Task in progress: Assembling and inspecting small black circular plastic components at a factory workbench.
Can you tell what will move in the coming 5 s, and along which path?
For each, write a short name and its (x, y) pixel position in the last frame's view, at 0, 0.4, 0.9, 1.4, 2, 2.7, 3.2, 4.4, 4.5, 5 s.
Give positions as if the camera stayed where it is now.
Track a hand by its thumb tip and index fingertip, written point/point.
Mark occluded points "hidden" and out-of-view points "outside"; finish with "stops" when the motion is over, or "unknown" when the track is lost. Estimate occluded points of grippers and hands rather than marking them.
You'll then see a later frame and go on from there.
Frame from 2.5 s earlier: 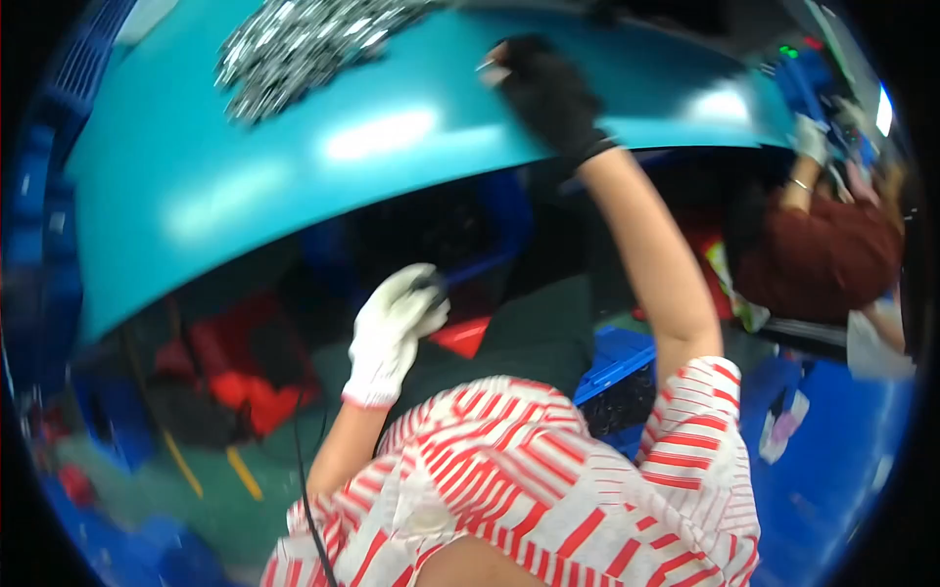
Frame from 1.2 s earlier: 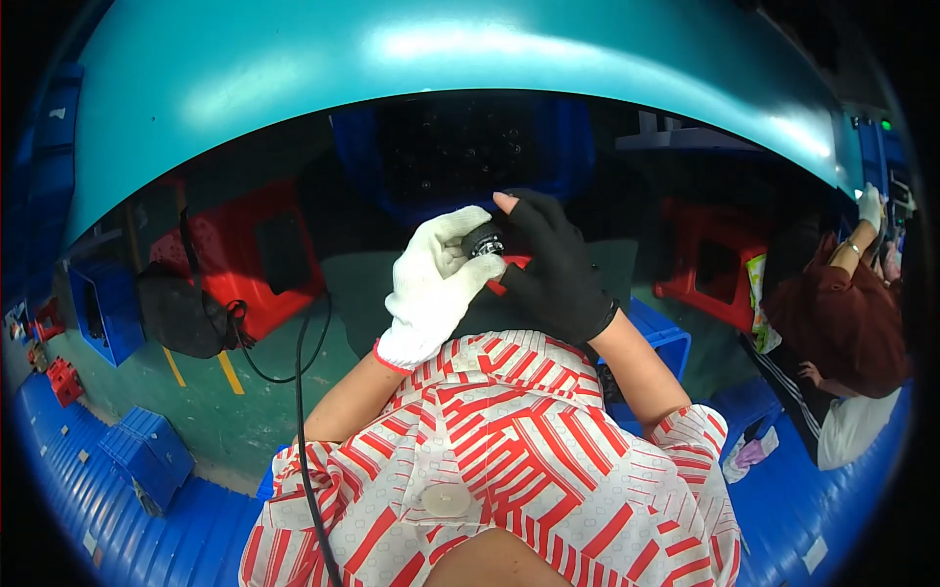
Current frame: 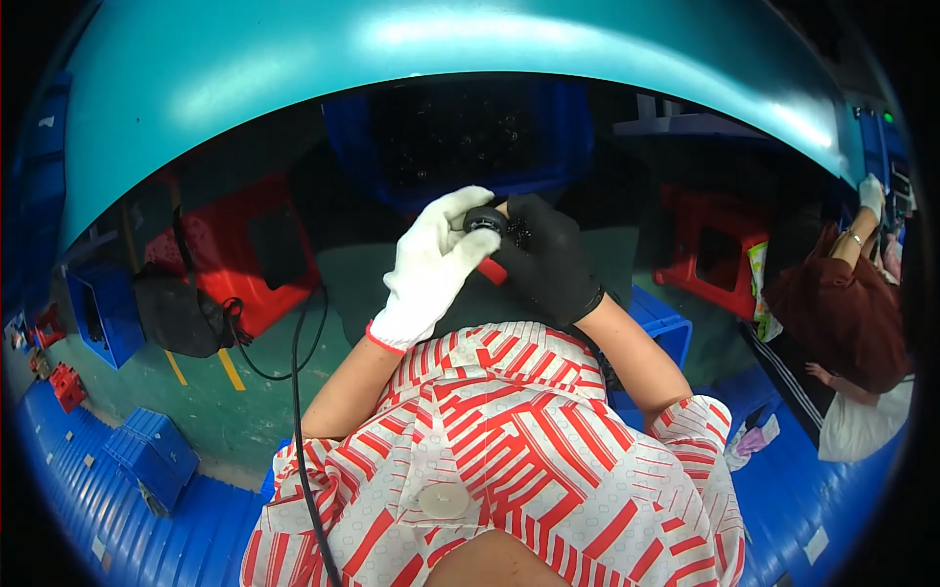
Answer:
black rubber toy tire: (486, 222) (482, 224) (478, 233) (472, 240) (479, 243) (482, 243) (485, 235) (491, 234) (490, 233) (482, 240)
left hand: (491, 233)/(480, 196) (488, 235)/(479, 205) (494, 241)/(485, 211) (487, 251)/(475, 202) (491, 256)/(482, 203) (495, 249)/(480, 197) (495, 241)/(478, 190) (467, 219)/(484, 202) (466, 218)/(482, 202) (492, 272)/(479, 204)
right hand: (490, 247)/(498, 214) (486, 246)/(491, 207) (483, 258)/(487, 216) (483, 265)/(475, 222) (484, 263)/(482, 231) (488, 265)/(483, 223) (483, 260)/(481, 218) (485, 260)/(490, 209) (485, 258)/(491, 208) (510, 221)/(477, 239)

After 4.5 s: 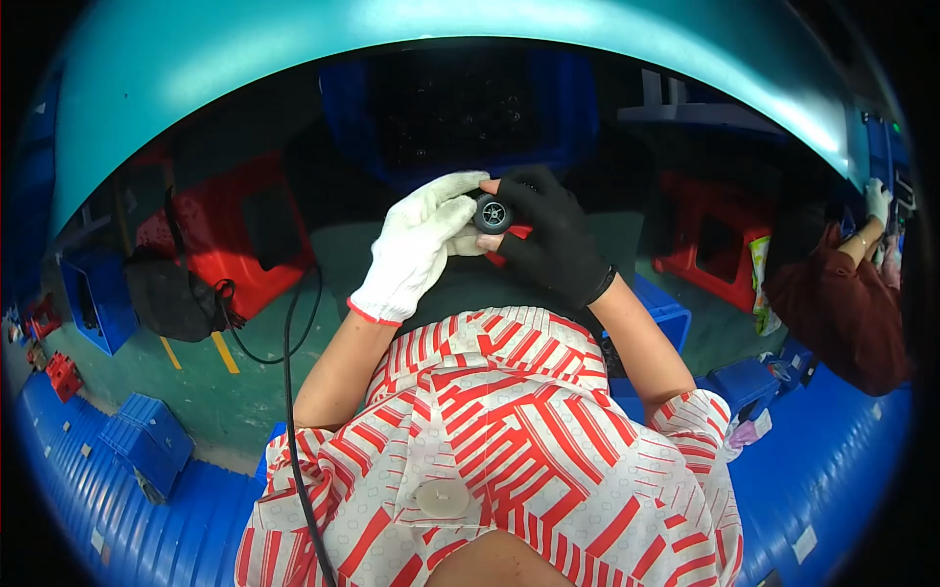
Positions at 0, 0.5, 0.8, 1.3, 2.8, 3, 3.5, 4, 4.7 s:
black rubber toy tire: hidden hidden hidden hidden (484, 199) (483, 197) (470, 204) (453, 192) (455, 181)
chrome toy wheel hub: hidden hidden hidden hidden hidden hidden hidden outside (535, 56)
left hand: (469, 197)/(485, 181) (495, 254)/(483, 183) (492, 240)/(462, 166) (456, 205)/(440, 168) (459, 206)/(472, 172) (457, 202)/(469, 169) (454, 203)/(462, 165) (437, 191)/(448, 160) (440, 180)/(449, 147)
right hand: (488, 240)/(494, 188) (515, 202)/(480, 220) (510, 197)/(477, 195) outside (499, 234)/(503, 159) (496, 231)/(501, 157) (543, 70)/(548, 17) outside (552, 82)/(546, 11)

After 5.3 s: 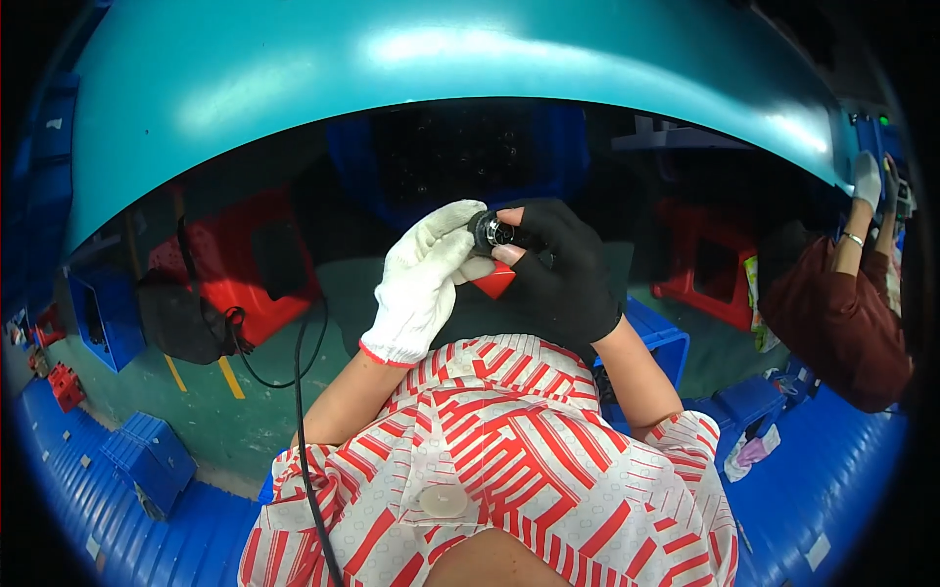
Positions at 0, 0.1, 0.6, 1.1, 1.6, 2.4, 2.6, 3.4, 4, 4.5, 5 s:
black rubber toy tire: (483, 232) (483, 231) (471, 242) (468, 248) (471, 247) (470, 251) (470, 244) (471, 253) stops
chrome toy wheel hub: (498, 232) (496, 233) (477, 250) (470, 256) hidden hidden hidden hidden (474, 258) stops
left hand: (465, 232)/(475, 206) (464, 233)/(476, 208) (483, 259)/(470, 214) (480, 263)/(469, 228) (480, 255)/(466, 224) (483, 259)/(471, 235) (481, 248)/(472, 221) (486, 261)/(477, 224) (488, 262)/(477, 221) (482, 259)/(474, 217) (489, 258)/(479, 215)
right hand: (507, 254)/(505, 220) (507, 255)/(504, 221) (490, 272)/(492, 217) (493, 264)/(482, 232) (484, 266)/(480, 238) (484, 273)/(476, 236) (476, 271)/(477, 225) (479, 282)/(481, 245) (482, 278)/(478, 238) (480, 285)/(478, 241) (483, 278)/(479, 239)

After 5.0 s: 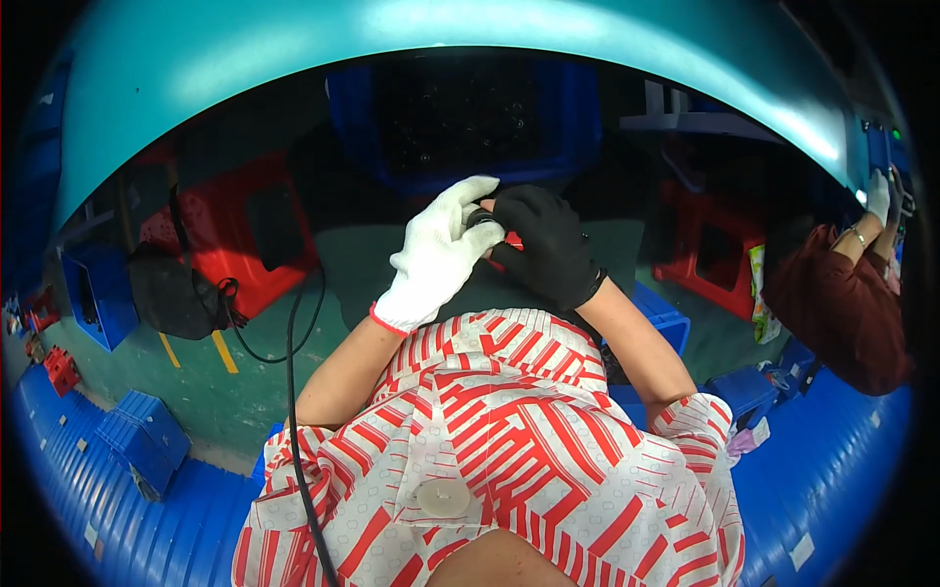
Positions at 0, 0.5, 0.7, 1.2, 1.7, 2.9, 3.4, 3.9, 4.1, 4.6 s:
black rubber toy tire: (482, 222) (486, 220) (485, 224) (489, 217) (488, 219) (495, 230) (490, 219) (485, 216) (470, 179) hidden
left hand: (499, 228)/(489, 182) (500, 228)/(489, 183) (502, 230)/(488, 183) (498, 223)/(481, 175) (499, 229)/(486, 180) (501, 262)/(501, 197) (491, 242)/(478, 183) (484, 233)/(476, 181) (468, 210)/(450, 167) (456, 194)/(448, 162)
right hand: (491, 248)/(489, 207) (488, 249)/(491, 202) (488, 248)/(487, 207) (488, 242)/(494, 189) (489, 241)/(497, 198) (518, 247)/(474, 226) (506, 215)/(481, 212) (500, 216)/(487, 205) (498, 196)/(495, 168) outside

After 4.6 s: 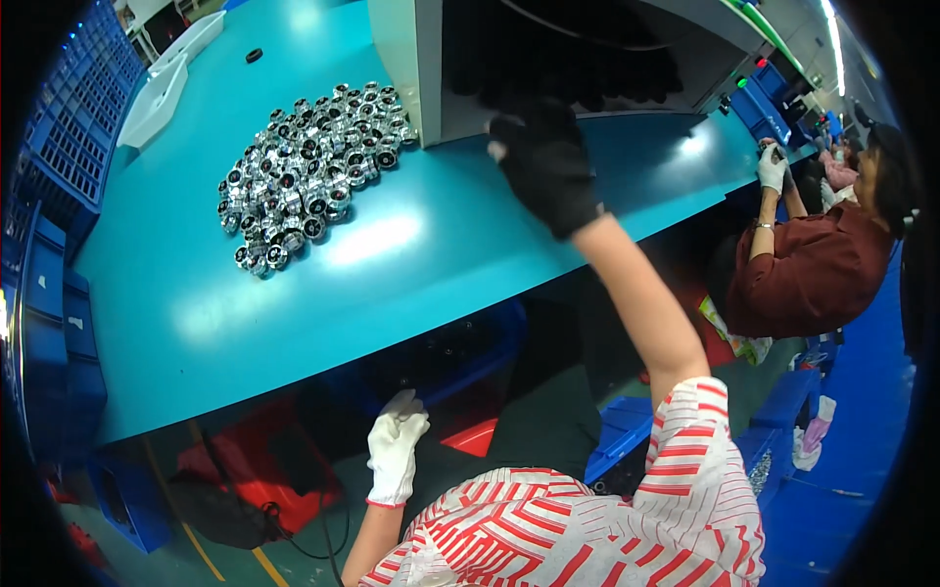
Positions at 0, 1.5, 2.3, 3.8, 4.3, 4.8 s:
chrome toy wheel hub: hidden hidden hidden (410, 295) (444, 425) (447, 432)
left hand: (421, 417)/(410, 394) (442, 438)/(417, 401) (405, 439)/(420, 397) (400, 435)/(421, 388) (435, 428)/(442, 395) (458, 438)/(435, 407)
right hand: (500, 145)/(496, 127) (449, 437)/(422, 411) (439, 436)/(422, 402) (422, 310)/(414, 280) (459, 435)/(447, 415) (463, 437)/(448, 412)

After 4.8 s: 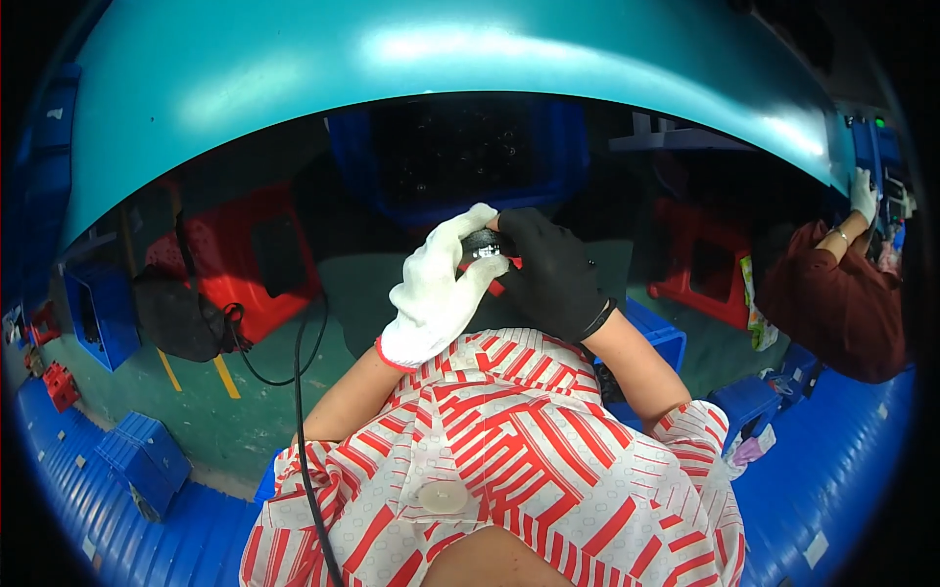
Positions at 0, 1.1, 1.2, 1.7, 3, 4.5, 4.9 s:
black rubber toy tire: (480, 242) (482, 242) (477, 247) (473, 253) (480, 249) (470, 260) (471, 255)
right hand: (500, 264)/(497, 225) (487, 270)/(487, 220) (485, 272)/(484, 224) (483, 280)/(478, 243) (499, 255)/(491, 233) (486, 260)/(482, 249) (488, 249)/(481, 236)

